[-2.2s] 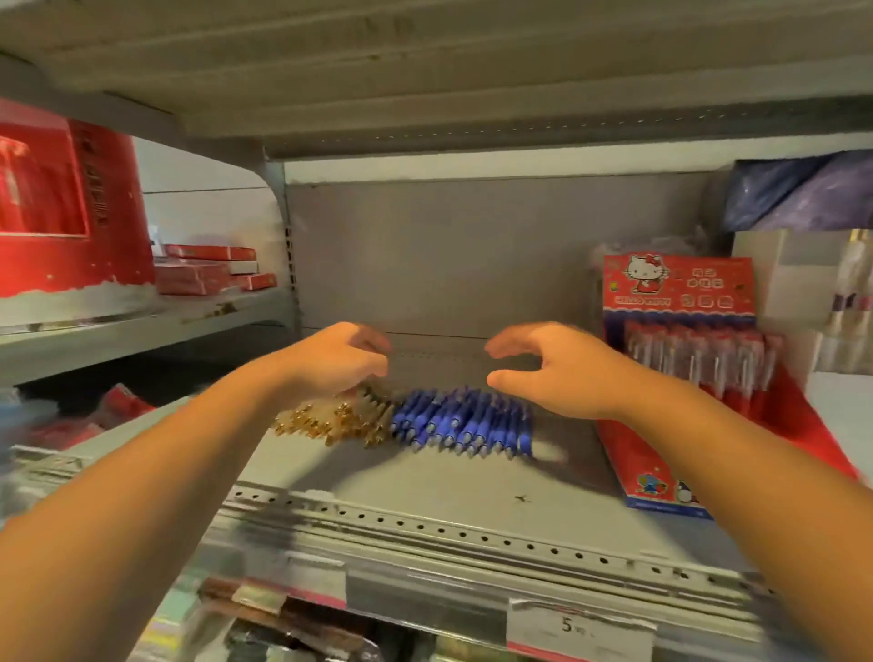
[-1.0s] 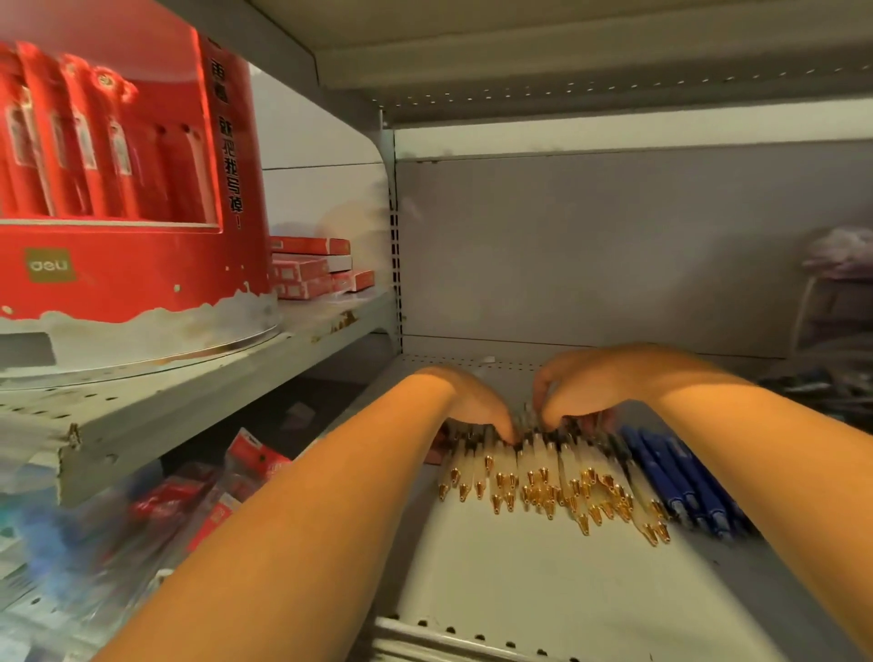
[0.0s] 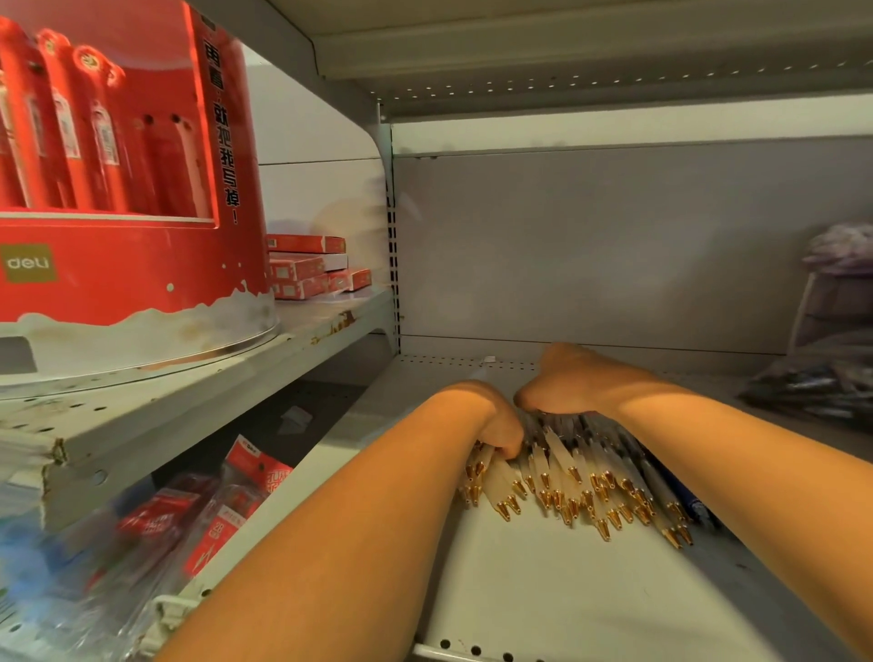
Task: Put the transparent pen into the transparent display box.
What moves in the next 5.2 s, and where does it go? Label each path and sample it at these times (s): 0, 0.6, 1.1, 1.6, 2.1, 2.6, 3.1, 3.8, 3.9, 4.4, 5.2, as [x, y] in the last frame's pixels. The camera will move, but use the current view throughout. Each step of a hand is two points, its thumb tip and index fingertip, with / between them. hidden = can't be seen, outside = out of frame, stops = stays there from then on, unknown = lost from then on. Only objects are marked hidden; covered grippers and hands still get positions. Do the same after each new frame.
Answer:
bunch of transparent gold-tipped pens: [488, 467] [456, 451] [557, 354] outside hidden hidden outside outside outside outside outside
transparent gold-tipped pen: hidden [543, 407] [703, 381] hidden hidden hidden outside outside outside outside outside
left hand: [497, 447]/[486, 460] [462, 442]/[477, 438] [585, 336]/[591, 305] outside unknown
right hand: [521, 405]/[535, 398] [533, 362]/[537, 366] [711, 315]/[692, 317] outside unknown

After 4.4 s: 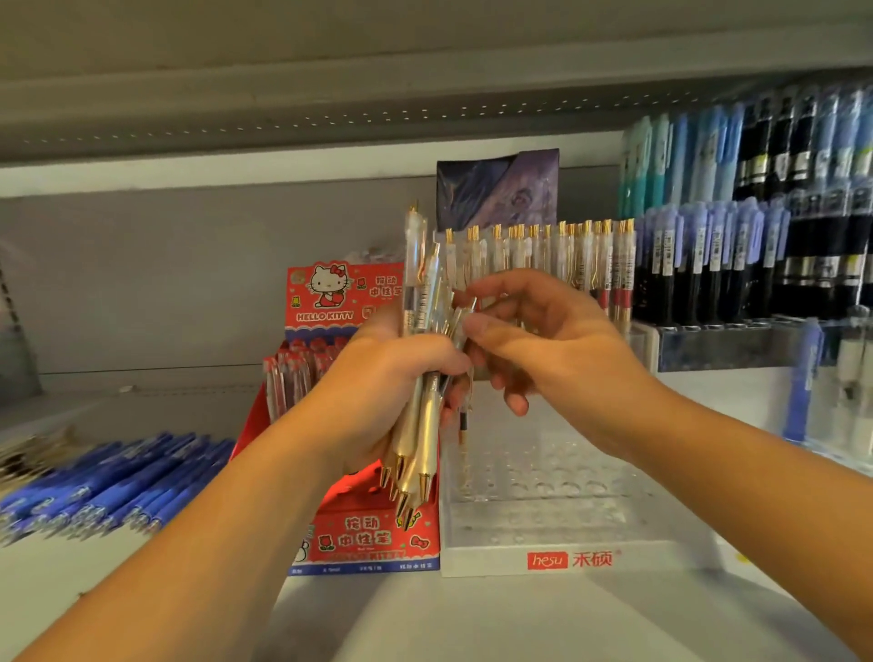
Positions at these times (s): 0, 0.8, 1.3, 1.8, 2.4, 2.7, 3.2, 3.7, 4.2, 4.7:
bunch of transparent gold-tipped pens: [423, 375] [404, 359] [404, 368] [412, 370] [415, 375] [419, 379] [425, 386] [430, 391] [417, 371] [420, 375]
transparent gold-tipped pen: [443, 382] [462, 359] [507, 366] [495, 384] [484, 423] stops
transparent gold-tipped pen: hidden hidden hidden hidden hidden hidden [449, 403] [459, 412] [527, 351] [505, 419]
left hand: [463, 367]/[471, 325] [435, 323]/[447, 328] [433, 331]/[447, 320] [449, 340]/[442, 318] [449, 342]/[447, 319] [466, 347]/[458, 319] [476, 353]/[460, 326] [483, 352]/[470, 328] [452, 337]/[441, 317] [457, 335]/[444, 320]
right hand: [464, 330]/[464, 299] [511, 305]/[494, 289] [500, 303]/[517, 288] [473, 338]/[494, 303] [482, 357]/[482, 358] [490, 349]/[483, 340] [466, 365]/[470, 329] [477, 367]/[472, 344] [535, 287]/[537, 260] [497, 357]/[486, 335]

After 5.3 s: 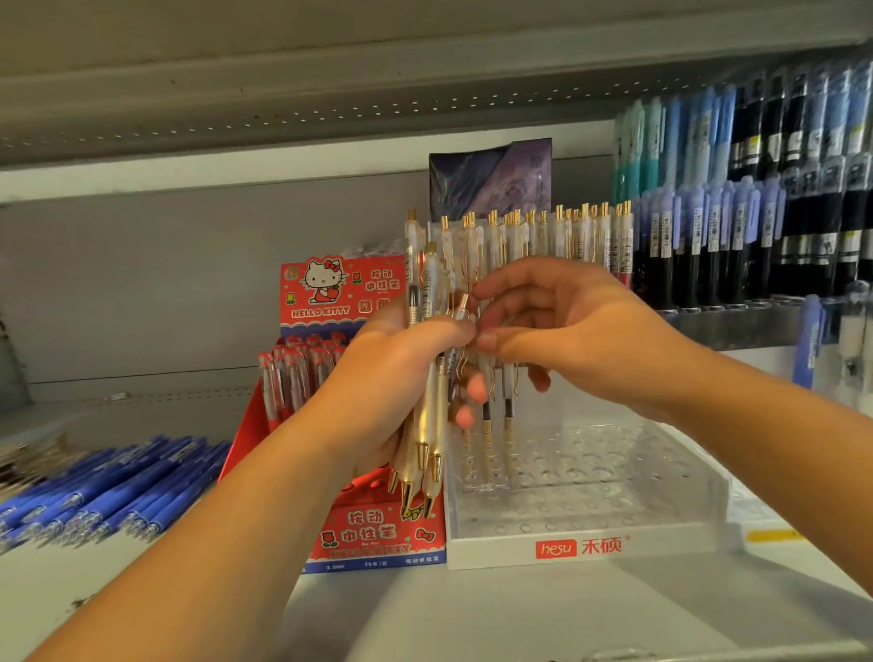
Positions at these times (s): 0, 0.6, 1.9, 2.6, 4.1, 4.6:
bunch of transparent gold-tipped pens: [427, 371] [432, 375] [423, 360] [428, 361] [414, 352] [429, 361]
transparent gold-tipped pen: [447, 366] [460, 371] [538, 342] [531, 405] stops
transparent gold-tipped pen: hidden hidden hidden hidden [558, 305] [552, 365]
left hand: [476, 324]/[474, 302] [476, 318]/[467, 307] [469, 323]/[459, 308] [479, 317]/[468, 291] [456, 288]/[450, 300] [475, 297]/[466, 304]
right hand: [473, 348]/[469, 298] [472, 344]/[473, 302] [542, 290]/[532, 263] [532, 349]/[519, 335] [555, 235]/[559, 210] [534, 303]/[535, 288]

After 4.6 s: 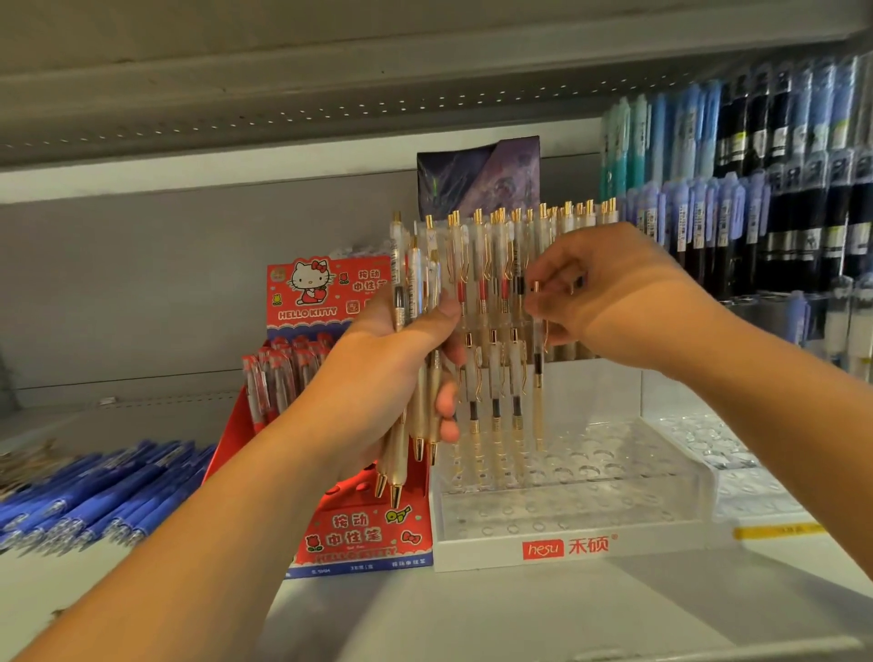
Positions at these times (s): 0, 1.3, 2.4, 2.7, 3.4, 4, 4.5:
bunch of transparent gold-tipped pens: [413, 362] [409, 364] [411, 367] [417, 372] [422, 383] stops
transparent gold-tipped pen: [537, 364] [540, 403] stops
transparent gold-tipped pen: hidden [475, 336] [556, 374] [561, 401] stops
transparent gold-tipped pen: hidden hidden hidden hidden [488, 353] [584, 335] [582, 385]
left hand: [458, 297]/[450, 304] [459, 303]/[455, 305] [432, 292]/[456, 322] [449, 315]/[457, 333] [473, 321]/[500, 320] [456, 307]/[478, 297] [457, 300]/[473, 295]
right hand: [520, 302]/[520, 287] [519, 264]/[504, 243] [536, 312]/[532, 300] [539, 356]/[552, 347] [515, 285]/[501, 260] [573, 268]/[559, 253] [572, 324]/[563, 317]

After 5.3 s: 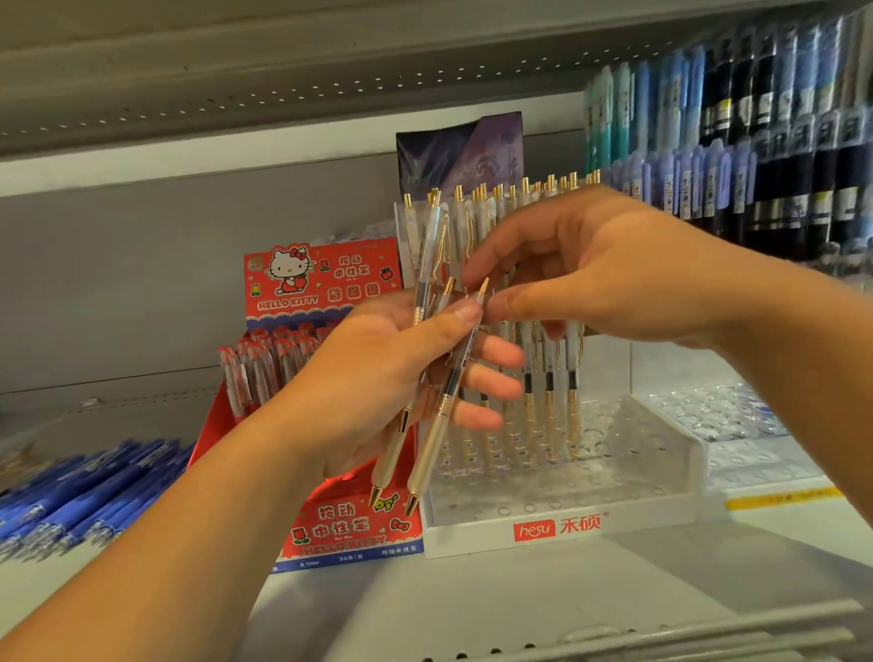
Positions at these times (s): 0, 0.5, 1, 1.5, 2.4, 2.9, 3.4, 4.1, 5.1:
bunch of transparent gold-tipped pens: [423, 355] [407, 331] [403, 336] [422, 326] [448, 329] hidden hidden hidden hidden
transparent gold-tipped pen: [449, 393] [494, 304] [593, 306] [597, 316] [596, 378] stops
transparent gold-tipped pen: hidden hidden hidden hidden [456, 366] [498, 314] [603, 292] [615, 366] [615, 392]
transparent gold-tipped pen: hidden hidden hidden hidden hidden [440, 310] [439, 324] [465, 341] [458, 328]
left hand: [476, 303]/[508, 314] [439, 278]/[475, 303] [411, 250]/[460, 297] [436, 297]/[471, 289] [475, 314]/[491, 293] [461, 311]/[492, 301] [447, 283]/[482, 302] [472, 312]/[489, 311] [506, 309]/[459, 298]
right hand: [485, 306]/[463, 285] [533, 226]/[517, 206] [573, 237]/[567, 229] [583, 241]/[577, 250] [515, 257]/[503, 248] [525, 239]/[517, 231] [583, 214]/[601, 209] [577, 279]/[618, 294] [455, 284]/[477, 246]

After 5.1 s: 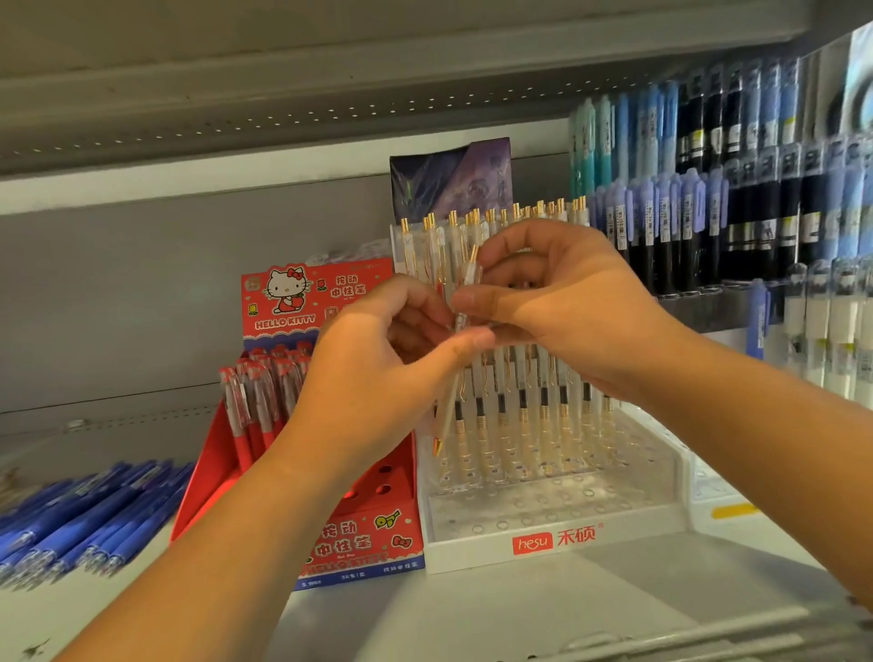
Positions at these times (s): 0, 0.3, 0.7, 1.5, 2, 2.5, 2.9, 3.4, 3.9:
transparent gold-tipped pen: [457, 348] [469, 339] [452, 362] [434, 420] hidden hidden hidden hidden hidden
left hand: [503, 331]/[457, 319] [435, 367]/[446, 314] [440, 379]/[443, 318] [417, 389]/[444, 320] [310, 474]/[337, 396] outside outside outside outside
right hand: [454, 306]/[474, 270] [459, 306]/[485, 264] [439, 329]/[463, 290] [424, 388]/[432, 366] [438, 478]/[416, 440] outside outside outside outside

